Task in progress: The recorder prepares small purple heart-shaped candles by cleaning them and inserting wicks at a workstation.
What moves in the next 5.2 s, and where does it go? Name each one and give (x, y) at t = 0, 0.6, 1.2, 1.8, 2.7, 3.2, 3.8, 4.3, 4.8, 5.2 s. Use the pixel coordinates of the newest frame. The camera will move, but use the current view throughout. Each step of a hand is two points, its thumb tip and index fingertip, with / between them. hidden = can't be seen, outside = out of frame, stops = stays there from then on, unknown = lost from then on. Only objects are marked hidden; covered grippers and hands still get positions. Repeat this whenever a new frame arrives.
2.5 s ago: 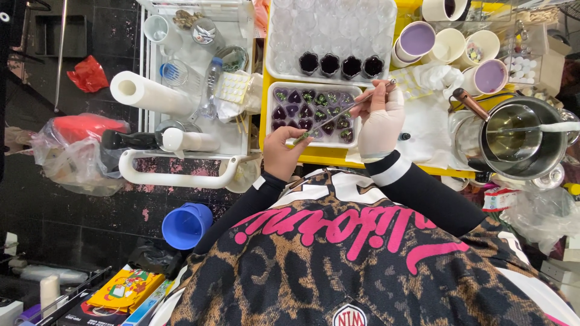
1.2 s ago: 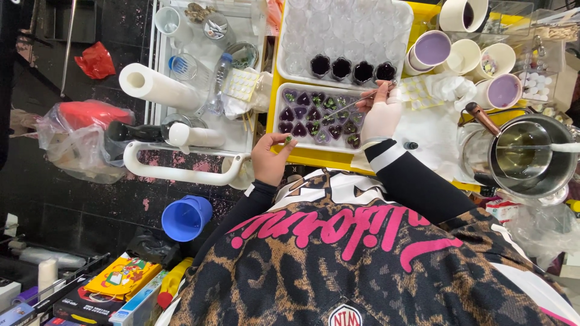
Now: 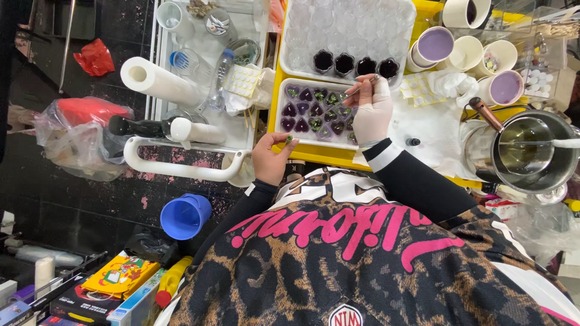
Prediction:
long thin metal spatula: (356, 92) (364, 93) (362, 85) (356, 89) (364, 95) (363, 94) (363, 91) (357, 87) (364, 91) (360, 105)
small vial of green glitter: (288, 140) (288, 140) (288, 141) (286, 141) (287, 142) (288, 143) (287, 143) (288, 142) (292, 140) (301, 138)
left hand: (295, 141)/(287, 137) (295, 141)/(287, 137) (294, 142)/(287, 138) (294, 141)/(285, 138) (295, 143)/(286, 140) (295, 144)/(286, 139) (295, 144)/(286, 140) (295, 144)/(286, 140) (299, 141)/(291, 136) (310, 139)/(302, 134)
right hand: (365, 81)/(358, 81) (379, 80)/(370, 80) (377, 70)/(369, 70) (366, 75)/(359, 75) (394, 79)/(384, 77) (394, 78)/(384, 76) (392, 74)/(383, 71) (387, 70)/(377, 69) (404, 70)/(393, 69) (390, 89)/(383, 86)

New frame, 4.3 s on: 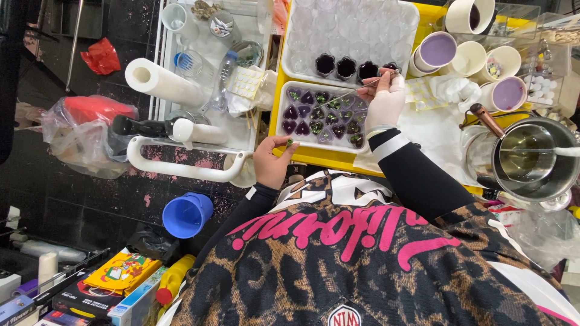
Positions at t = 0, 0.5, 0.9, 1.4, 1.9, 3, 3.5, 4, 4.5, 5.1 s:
long thin metal spatula: (359, 89) (366, 92) (362, 106) (344, 120) (357, 108) (365, 80) (363, 80) (364, 87) stops
small vial of green glitter: (289, 143) (293, 141) (302, 139) (303, 141) (303, 137) (293, 140) (293, 141) (293, 141) stops
left hand: (296, 145)/(288, 141) (300, 141)/(293, 137) (311, 140)/(303, 135) (312, 142)/(305, 137) (313, 137)/(305, 135) (300, 141)/(291, 137) (300, 141)/(292, 137) (300, 141)/(292, 138) (301, 143)/(292, 138) (306, 137)/(296, 132)
right hand: (388, 72)/(379, 71) (405, 72)/(394, 71) (392, 91)/(384, 88) (359, 112)/(356, 109) (393, 85)/(384, 83) (392, 68)/(383, 66) (389, 65)/(380, 63) (390, 75)/(382, 72) (390, 74)/(382, 71) (399, 70)/(389, 67)

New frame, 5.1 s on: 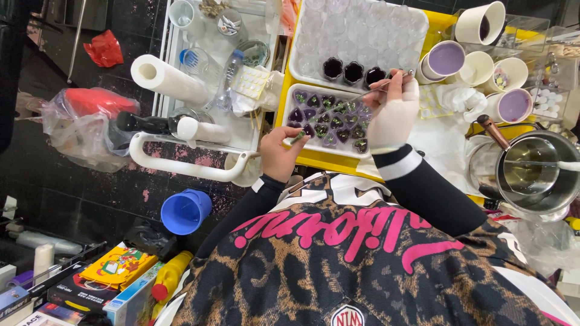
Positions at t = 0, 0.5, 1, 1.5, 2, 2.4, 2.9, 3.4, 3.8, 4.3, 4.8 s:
long thin metal spatula: (370, 92) (366, 107) (351, 119) (363, 104) (368, 88) (360, 84) (356, 83) (356, 82) (364, 83) (371, 88) (366, 84)
left hand: (307, 138)/(298, 133) (315, 138)/(306, 133) (318, 137)/(310, 132) (317, 134)/(309, 129) (308, 137)/(299, 132) (302, 143)/(293, 139) stops
right hand: (402, 75)/(392, 72) (392, 94)/(387, 90) (366, 111)/(362, 107) (404, 81)/(395, 78) (403, 75)/(396, 72) (387, 68)/(380, 66) (379, 67)/(372, 65) (382, 67)/(374, 65) (392, 70)/(384, 66) (400, 74)/(392, 70) (396, 71)/(389, 67)

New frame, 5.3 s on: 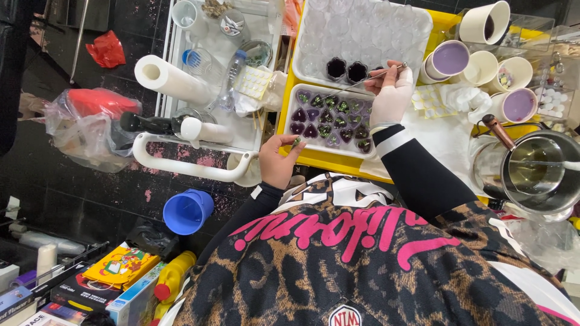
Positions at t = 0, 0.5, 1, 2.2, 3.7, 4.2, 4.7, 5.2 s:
long thin metal spatula: (365, 81) (364, 80) (364, 78) (376, 119) (373, 104) (369, 94) (361, 94) (361, 88)
small vial of green glitter: (295, 142) (295, 143) (296, 143) (314, 136) (311, 134) (292, 143) (285, 147) (288, 147)
left hand: (303, 143)/(294, 139) (303, 144)/(294, 140) (304, 144)/(295, 139) (324, 137)/(316, 133) (322, 133)/(314, 128) (299, 144)/(290, 141) (293, 147)/(284, 143) (296, 147)/(286, 144)
right hand: (395, 66)/(388, 62) (393, 64)/(386, 61) (394, 63)/(386, 60) (400, 113)/(397, 107) (415, 84)/(405, 81) (402, 78)/(393, 75) (388, 77)/(380, 75) (391, 70)/(383, 68)

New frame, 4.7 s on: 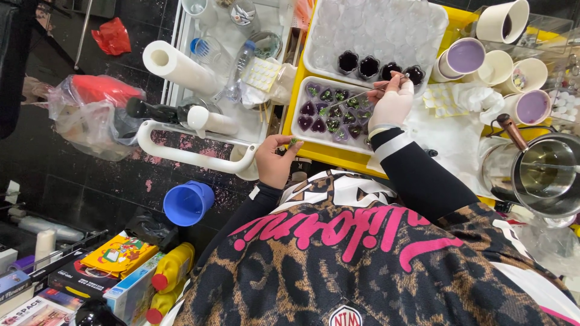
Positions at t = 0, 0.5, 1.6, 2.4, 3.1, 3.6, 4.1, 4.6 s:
long thin metal spatula: (370, 91) (370, 86) (364, 81) (377, 92) (370, 100) (363, 97) (373, 94) (367, 108)
small vial of green glitter: (292, 143) (294, 144) (294, 142) (295, 142) (295, 142) (293, 143) (298, 140) (309, 139)
left hand: (300, 143)/(290, 139) (302, 144)/(293, 140) (301, 142)/(292, 139) (302, 142)/(293, 139) (302, 142)/(293, 139) (302, 143)/(292, 139) (307, 140)/(298, 136) (320, 140)/(312, 135)
right hand: (398, 75)/(390, 73) (402, 68)/(393, 66) (390, 63)/(383, 60) (403, 76)/(394, 74) (392, 86)/(384, 83) (386, 81)/(378, 78) (409, 75)/(400, 72) (397, 92)/(392, 87)

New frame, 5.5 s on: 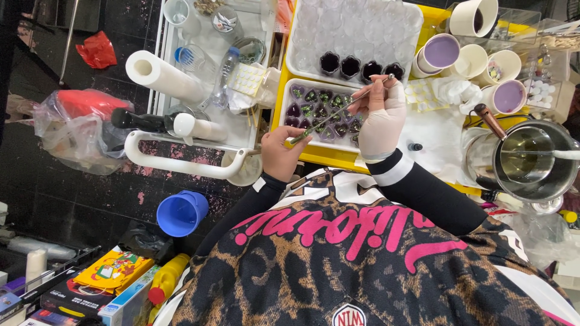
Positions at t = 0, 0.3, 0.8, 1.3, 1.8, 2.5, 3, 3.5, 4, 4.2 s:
long thin metal spatula: (351, 104) (349, 106) (358, 99) (354, 96) (350, 95) (348, 94) (348, 94) (352, 92) (352, 105) (344, 113)
small vial of green glitter: (298, 139) (298, 138) (294, 138) (286, 143) (285, 143) (287, 144) (285, 144) (287, 142) (296, 140) (298, 140)
left hand: (309, 138)/(301, 135) (308, 139)/(300, 135) (302, 137)/(294, 133) (294, 142)/(286, 139) (294, 142)/(285, 140) (294, 143)/(286, 140) (293, 143)/(284, 140) (295, 141)/(287, 137) (307, 140)/(297, 137) (309, 141)/(299, 138)
right hand: (380, 82)/(373, 79) (375, 88)/(369, 85) (392, 78)/(384, 76) (372, 81)/(365, 80) (369, 80)/(361, 79) (369, 76)/(362, 75) (369, 76)/(361, 75) (383, 69)/(375, 68) (379, 87)/(372, 84) (363, 99)/(359, 95)

